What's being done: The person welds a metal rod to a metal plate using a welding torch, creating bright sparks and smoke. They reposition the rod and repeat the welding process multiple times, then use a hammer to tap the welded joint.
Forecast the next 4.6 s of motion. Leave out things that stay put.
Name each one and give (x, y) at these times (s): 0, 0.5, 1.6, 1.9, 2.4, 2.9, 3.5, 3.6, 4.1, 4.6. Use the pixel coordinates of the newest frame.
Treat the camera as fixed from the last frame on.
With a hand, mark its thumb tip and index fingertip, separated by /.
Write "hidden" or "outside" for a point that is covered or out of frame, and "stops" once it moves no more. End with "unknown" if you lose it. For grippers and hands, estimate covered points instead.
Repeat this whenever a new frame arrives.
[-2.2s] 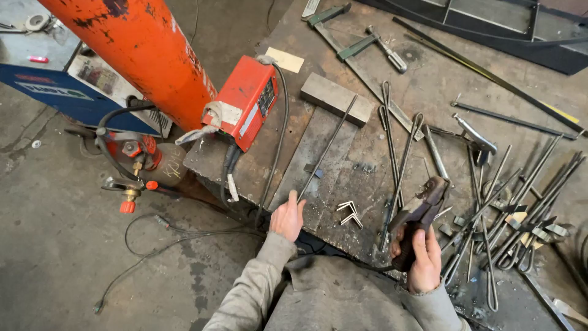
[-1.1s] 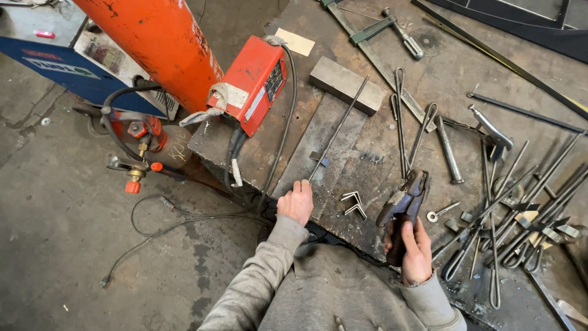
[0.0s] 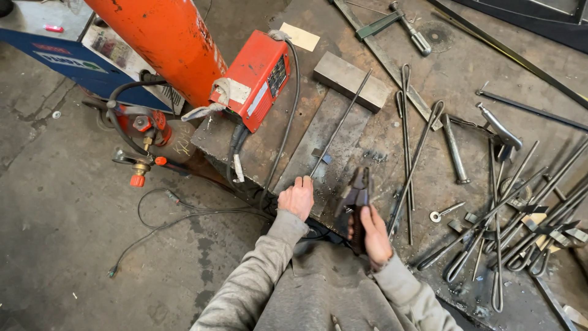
welding electrode holder: (359, 208) (342, 203) stops
right hand: (365, 209)/(356, 206) (352, 198)/(334, 212) (349, 193)/(328, 203) (350, 192)/(329, 201) (348, 192)/(328, 200) (349, 191)/(329, 200) (349, 190)/(329, 201) (348, 190)/(329, 201) stops

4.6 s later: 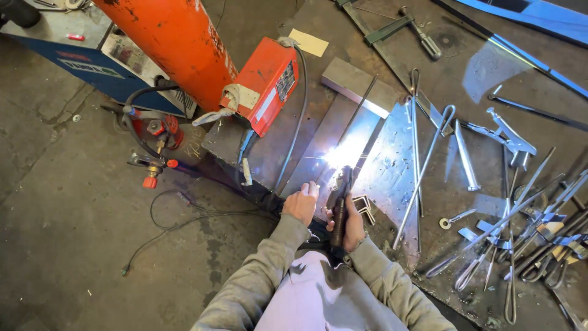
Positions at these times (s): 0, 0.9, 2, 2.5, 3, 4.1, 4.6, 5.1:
welding electrode holder: (341, 207) (356, 203) (377, 215) (373, 213) (364, 213) (328, 213) stops
looped metal rod with tab: (342, 138) (343, 139) (345, 142) (343, 143) (331, 149) (323, 148) (321, 144) (318, 143)
left hand: (316, 192)/(311, 185) (318, 190)/(313, 185) (318, 191)/(315, 185) (314, 191)/(306, 192) (297, 197)/(282, 197) (297, 198)/(290, 191) (305, 204)/(297, 196) (300, 196)/(295, 190)
right hand: (350, 195)/(335, 207) (369, 195)/(350, 202) (393, 208)/(370, 214) (387, 208)/(366, 214) (377, 207)/(356, 217) (328, 215)/(333, 218) stops

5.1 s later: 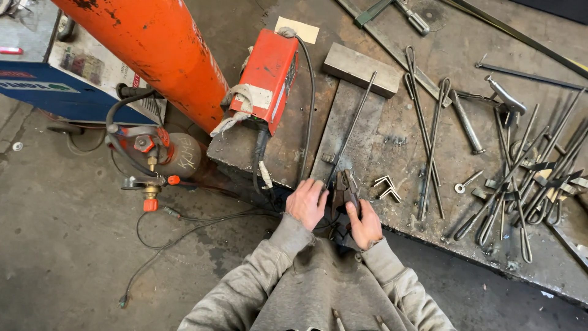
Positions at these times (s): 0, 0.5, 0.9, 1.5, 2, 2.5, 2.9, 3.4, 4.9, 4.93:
welding electrode holder: (345, 202) (346, 201) (346, 201) (351, 201) (352, 202) (363, 200) (362, 200) (365, 201) (357, 196) (357, 195)
left hand: (327, 193)/(321, 188) (319, 173)/(327, 152) (337, 169)/(344, 151) (351, 178)/(360, 159) (349, 176)/(359, 160) (331, 165)/(341, 147) (343, 198)/(337, 191) (352, 201)/(342, 195) (322, 170)/(332, 142) (323, 169)/(334, 143)
right hand: (349, 204)/(355, 205) (348, 203)/(356, 204) (346, 203)/(355, 204) (348, 203)/(350, 207) (346, 204)/(348, 205) (361, 203)/(366, 198) (367, 209)/(358, 212) (359, 221)/(366, 214) (359, 214)/(368, 213) (359, 214)/(368, 213)

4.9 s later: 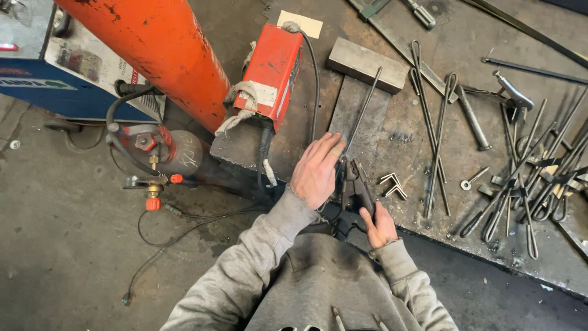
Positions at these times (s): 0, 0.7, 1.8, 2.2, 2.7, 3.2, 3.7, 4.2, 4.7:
welding electrode holder: (360, 191) (362, 192) (362, 196) (375, 191) (365, 187) (357, 186) stops
left hand: (329, 166)/(341, 140) (350, 174)/(365, 154) (350, 178)/(370, 158) (331, 162)/(346, 137) (319, 158)/(334, 134) (322, 162)/(339, 137) (330, 163)/(345, 140) (335, 163)/(351, 140) (347, 177)/(366, 151)
right hand: (362, 209)/(371, 209) (361, 208)/(369, 202) (359, 210)/(370, 203) (371, 211)/(375, 204) (367, 207)/(366, 204) (362, 203)/(355, 202) (361, 202)/(351, 202) stops

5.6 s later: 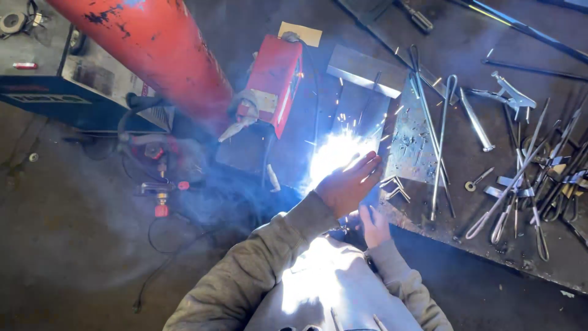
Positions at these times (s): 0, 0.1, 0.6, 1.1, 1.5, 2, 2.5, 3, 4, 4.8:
welding electrode holder: (369, 199) (369, 199) (411, 203) (434, 207) (441, 207) (440, 215) (441, 213) (450, 222) (483, 247) outside
looped metal rod with tab: (365, 140) (365, 140) (365, 140) (372, 142) (376, 143) (374, 148) (367, 146) (376, 151) (386, 158) (393, 149)
left hand: (365, 185)/(380, 166) (361, 187)/(379, 168) (322, 181)/(319, 176) (339, 206)/(330, 208) (338, 202)/(334, 212) (341, 222)/(341, 218) (319, 215)/(319, 200) (349, 219)/(344, 222) (349, 227)/(349, 228) outside/(489, 323)
right hand: (363, 208)/(355, 212) (364, 207)/(357, 214) (411, 217)/(397, 217) (439, 224)/(419, 225) (448, 226)/(428, 227) (458, 229)/(428, 234) (458, 228)/(430, 234) (469, 242)/(440, 237) (483, 265)/(464, 245) outside/(583, 323)

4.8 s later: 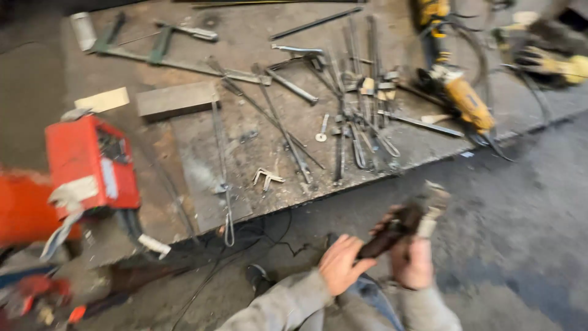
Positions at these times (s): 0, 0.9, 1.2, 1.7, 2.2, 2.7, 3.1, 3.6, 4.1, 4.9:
welding electrode holder: (404, 225) (482, 280) (506, 269) (504, 176) (483, 158) (450, 159) (440, 165) (432, 170) (426, 171) (444, 205)
welding electrode stick: hidden hidden hidden hidden hidden (359, 153) (337, 178) (331, 189) (305, 182) (388, 116)
looped metal rod with tab: (354, 112) (354, 112) (354, 112) (354, 112) (383, 129) (382, 141) stops
left hand: (377, 263)/(362, 255) (367, 156)/(365, 155) (372, 163)/(376, 160) (397, 206)/(399, 202) (427, 90)/(444, 78) (425, 160)/(444, 135) (420, 176)/(430, 154) (424, 184)/(432, 166) (422, 187)/(418, 178) (395, 221)/(401, 207)
right hand: (425, 240)/(397, 211) (480, 259)/(476, 275) (502, 252)/(500, 262) (479, 180)/(494, 181) (457, 166)/(476, 164) (424, 176)/(438, 163) (416, 186)/(428, 173) (410, 193)/(418, 175) (407, 193)/(411, 173) (444, 218)/(438, 209)

